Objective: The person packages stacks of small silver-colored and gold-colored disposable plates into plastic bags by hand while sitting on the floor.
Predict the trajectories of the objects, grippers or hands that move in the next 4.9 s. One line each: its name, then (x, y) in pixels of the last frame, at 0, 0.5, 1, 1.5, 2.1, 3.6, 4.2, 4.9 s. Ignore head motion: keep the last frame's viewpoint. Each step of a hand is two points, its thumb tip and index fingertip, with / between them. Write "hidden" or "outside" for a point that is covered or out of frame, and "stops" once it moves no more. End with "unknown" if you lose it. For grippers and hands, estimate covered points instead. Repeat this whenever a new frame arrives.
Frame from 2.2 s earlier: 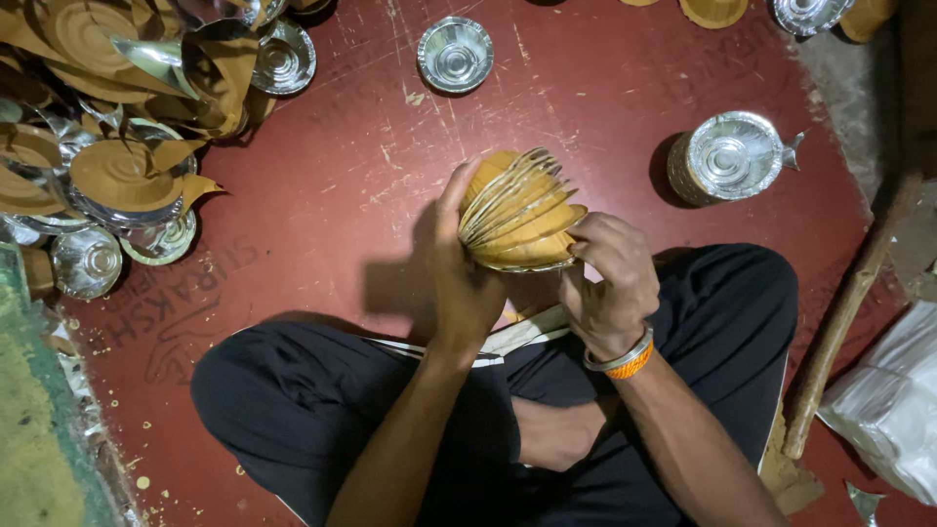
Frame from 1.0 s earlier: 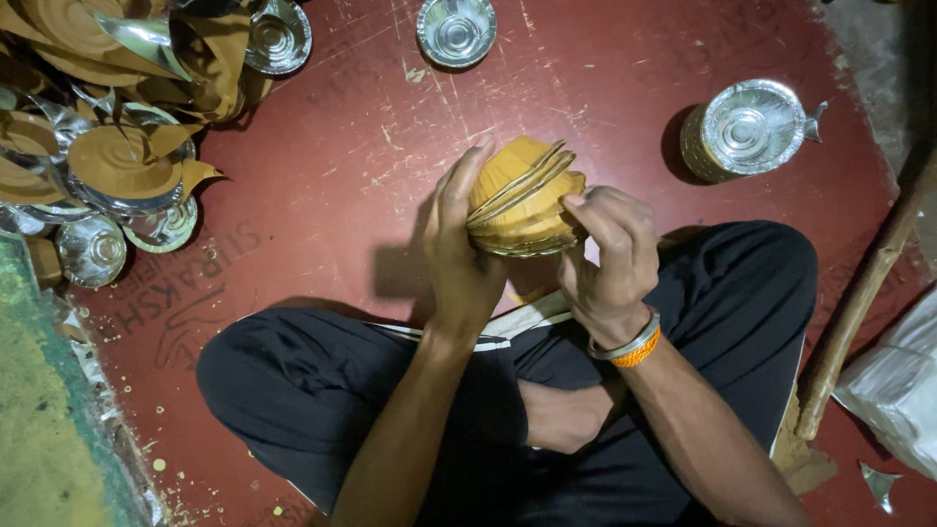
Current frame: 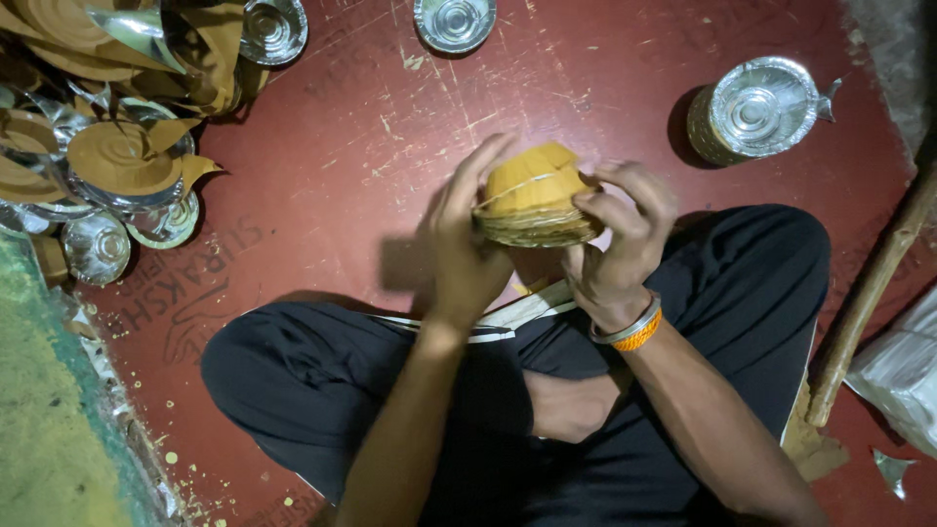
small stack of gold and silver plates: (534, 198) (545, 256) stops
clear plastic bag: hidden hidden hidden hidden outside (542, 224) (513, 196) (541, 255)
small bunch of translucent plastic bags: hidden hidden hidden hidden outside (562, 234) (502, 476) (581, 458)
left hand: (519, 210)/(508, 139) (418, 170)/(379, 141) (532, 198)/(522, 166) (558, 220)/(555, 206) (586, 235)/(588, 229) (506, 196)/(506, 212) (484, 172)/(498, 169) (527, 186)/(506, 213)
right hand: (572, 203)/(586, 187) (639, 261)/(654, 219) outside outside outside (605, 191)/(590, 217) (558, 451)/(542, 415) (547, 204)/(533, 206)

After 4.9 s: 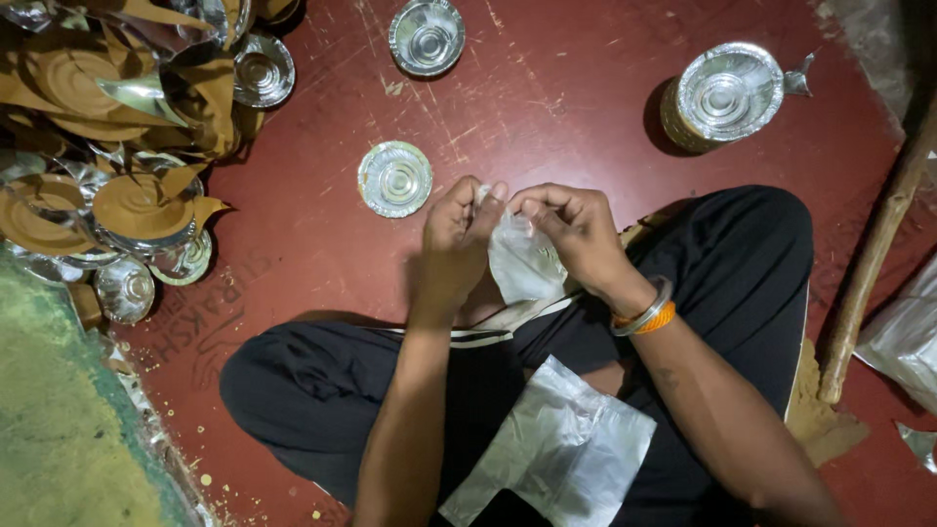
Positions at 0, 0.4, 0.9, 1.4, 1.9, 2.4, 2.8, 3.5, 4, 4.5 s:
small stack of gold and silver plates: (536, 258) (536, 258) (499, 211) (510, 182) (534, 245) (517, 263) (516, 199) (524, 267) (485, 165) outside
clear plastic bag: (523, 256) (526, 219) (499, 203) (514, 190) (533, 229) (521, 245) (509, 200) (523, 249) (491, 161) outside
left hand: (500, 193)/(484, 221) (453, 187)/(470, 194) (436, 183)/(456, 183) (490, 215)/(475, 217) (521, 196)/(514, 197) (514, 197)/(506, 203) (460, 191)/(456, 194) (512, 198)/(502, 206) (461, 177)/(452, 191) (389, 147)/(392, 150)
right hand: (523, 207)/(511, 210) (582, 176)/(564, 183) (525, 210)/(523, 148) (566, 213)/(567, 199) (546, 186)/(538, 184) (521, 231)/(514, 208) (553, 227)/(536, 220) (517, 236)/(515, 218) (570, 174)/(570, 158) outside

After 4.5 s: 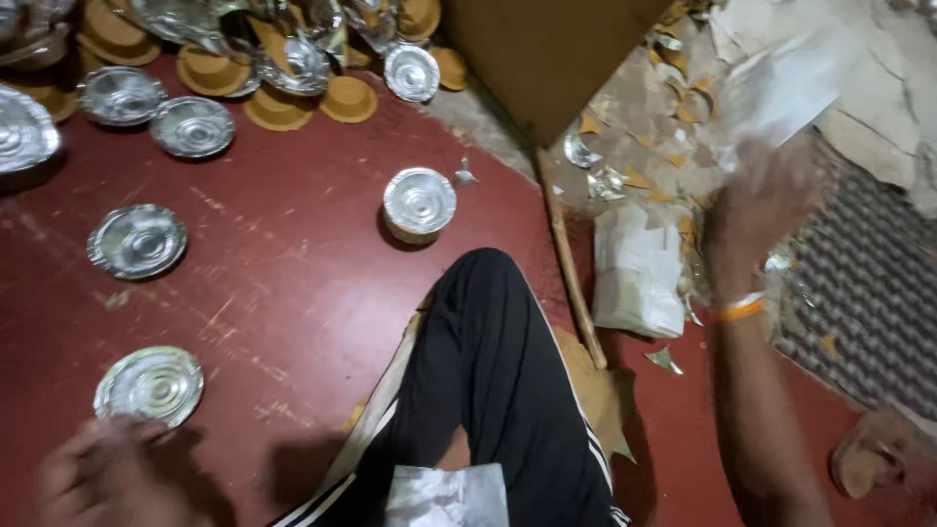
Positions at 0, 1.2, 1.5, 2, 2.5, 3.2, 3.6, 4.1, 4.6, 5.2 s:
stack of gold and silver plates: (419, 205) (395, 259) (308, 355) (258, 427) (210, 429) (199, 439) (194, 441) (194, 444) stops
left hand: (123, 459)/(132, 455) (295, 398)/(276, 385) (292, 395)/(229, 402) (283, 471)/(203, 411) (212, 467)/(105, 459) (209, 454)/(89, 469) (201, 458)/(87, 466) (211, 451)/(110, 455) (208, 455)/(98, 463) (201, 456)/(84, 464)
right hand: (694, 198)/(692, 188) (394, 266)/(412, 219) (310, 356)/(308, 315) (280, 401)/(267, 403) (297, 416)/(248, 425) (284, 422)/(249, 436) (289, 419)/(235, 426) (277, 424)/(226, 450) (266, 428)/(253, 453) (275, 434)/(267, 444)

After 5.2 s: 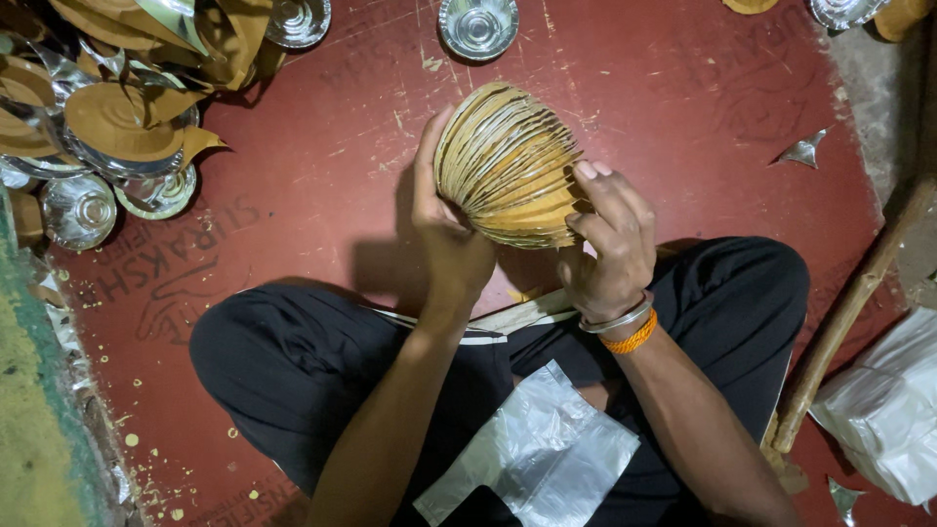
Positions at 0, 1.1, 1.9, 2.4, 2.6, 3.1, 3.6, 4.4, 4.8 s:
stack of gold and silver plates: (508, 165) (534, 244) (547, 261) stops
short stack of silver foil plates: hidden (506, 162) (429, 164) stops
small bunch of translucent plastic bags: (542, 446) (542, 446) (578, 259) (575, 210) (570, 227) (557, 245) (696, 189) (639, 471) (639, 471)
clear plastic bag: hidden hidden hidden hidden hidden (549, 244) (529, 222) (537, 257) (549, 257)
left hand: (516, 179)/(446, 110) (503, 190)/(464, 129) (503, 173)/(523, 175) (533, 192)/(543, 188) (555, 207)/(544, 217) (533, 200)/(510, 230) (447, 163)/(486, 178) (530, 191)/(534, 189) (536, 175)/(522, 204)
right hand: (567, 212)/(577, 216) (568, 207)/(579, 178) (631, 202)/(627, 192) (643, 174)/(619, 196) (601, 194)/(592, 195) (599, 187)/(594, 226) (779, 180)/(768, 170) (542, 210)/(539, 207) (563, 217)/(548, 235)

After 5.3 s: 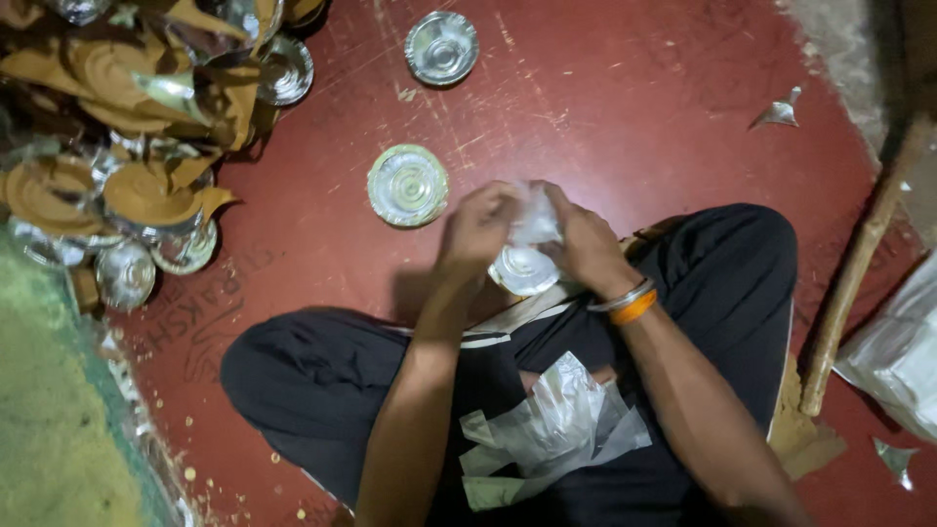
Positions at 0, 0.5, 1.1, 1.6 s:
stack of gold and silver plates: (524, 265) (516, 205) (522, 203) (516, 264)
clear plastic bag: (533, 220) (528, 206) (530, 201) (514, 250)
left hand: (513, 203)/(525, 206) (466, 189)/(482, 194) (500, 202)/(488, 200) (512, 191)/(508, 192)
right hand: (548, 239)/(553, 176) (586, 181)/(559, 158) (580, 219)/(581, 213) (542, 233)/(533, 227)

